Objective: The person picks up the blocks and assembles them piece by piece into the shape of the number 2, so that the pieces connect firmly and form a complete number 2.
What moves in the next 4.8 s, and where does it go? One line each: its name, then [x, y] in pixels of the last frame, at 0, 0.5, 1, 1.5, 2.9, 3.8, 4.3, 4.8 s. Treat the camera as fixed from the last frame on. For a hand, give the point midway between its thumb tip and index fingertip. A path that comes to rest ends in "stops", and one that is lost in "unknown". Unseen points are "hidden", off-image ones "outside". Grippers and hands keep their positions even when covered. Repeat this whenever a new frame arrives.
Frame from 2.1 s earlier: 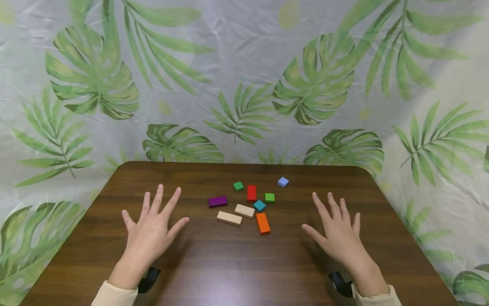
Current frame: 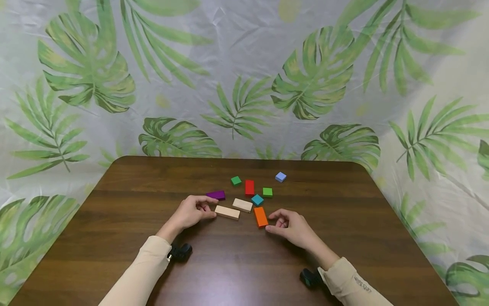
left hand: [221, 209] [221, 209] [221, 210] [221, 213] [217, 219] stops

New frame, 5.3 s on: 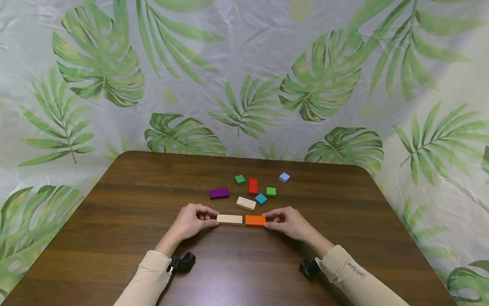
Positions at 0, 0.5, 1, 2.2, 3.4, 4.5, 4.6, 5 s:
right hand: [267, 220] [266, 220] [266, 222] [266, 223] [265, 204] [254, 203] stops

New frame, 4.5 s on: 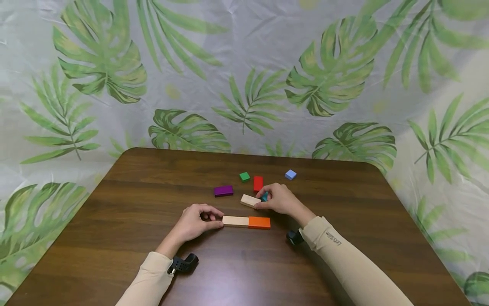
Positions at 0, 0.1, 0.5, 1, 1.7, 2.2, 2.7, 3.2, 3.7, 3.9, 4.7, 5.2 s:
short natural wood block: [251, 201] [250, 201] [248, 201] [247, 202] [243, 201] [239, 203] [234, 205] [231, 207] stops
right hand: [258, 201] [259, 201] [256, 202] [255, 201] [251, 199] [247, 199] [242, 202] [238, 204] [237, 206] [237, 206] [241, 201] [258, 185]

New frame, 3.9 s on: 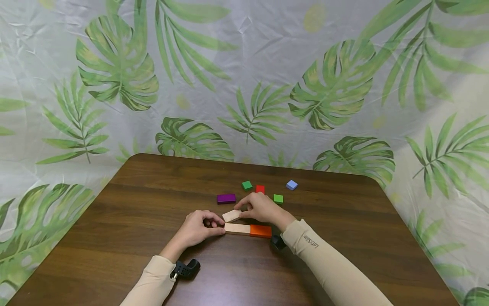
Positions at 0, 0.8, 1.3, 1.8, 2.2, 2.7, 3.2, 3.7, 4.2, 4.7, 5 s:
red rectangular block: [261, 190] [261, 190] [261, 190] [261, 190] [260, 194] [260, 195] [259, 195] [258, 195] [256, 197] stops
right hand: [240, 212] [243, 208] [261, 193] [266, 190] [267, 190] [266, 191] [264, 192] [263, 192] [263, 194] stops

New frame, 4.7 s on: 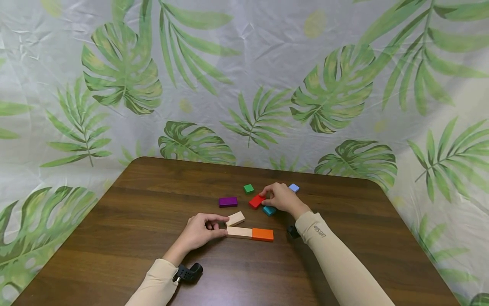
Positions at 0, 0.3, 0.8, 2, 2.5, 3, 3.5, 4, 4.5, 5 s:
red rectangular block: [257, 201] [255, 202] [253, 205] [253, 209] stops
right hand: [264, 199] [263, 201] [261, 203] [260, 204] [259, 206] [258, 208] [258, 208] [259, 208] [260, 206] [270, 207]

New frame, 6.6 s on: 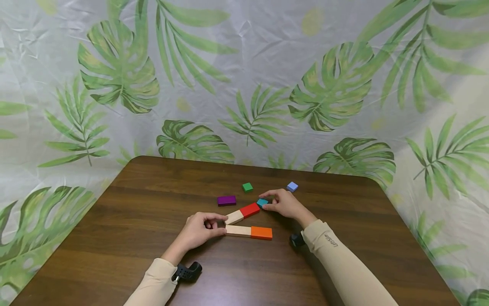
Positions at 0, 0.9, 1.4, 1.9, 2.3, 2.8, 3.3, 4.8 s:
right hand: [264, 201] [263, 200] [266, 201] [265, 201] [265, 201] [266, 200] [277, 199] [283, 199]

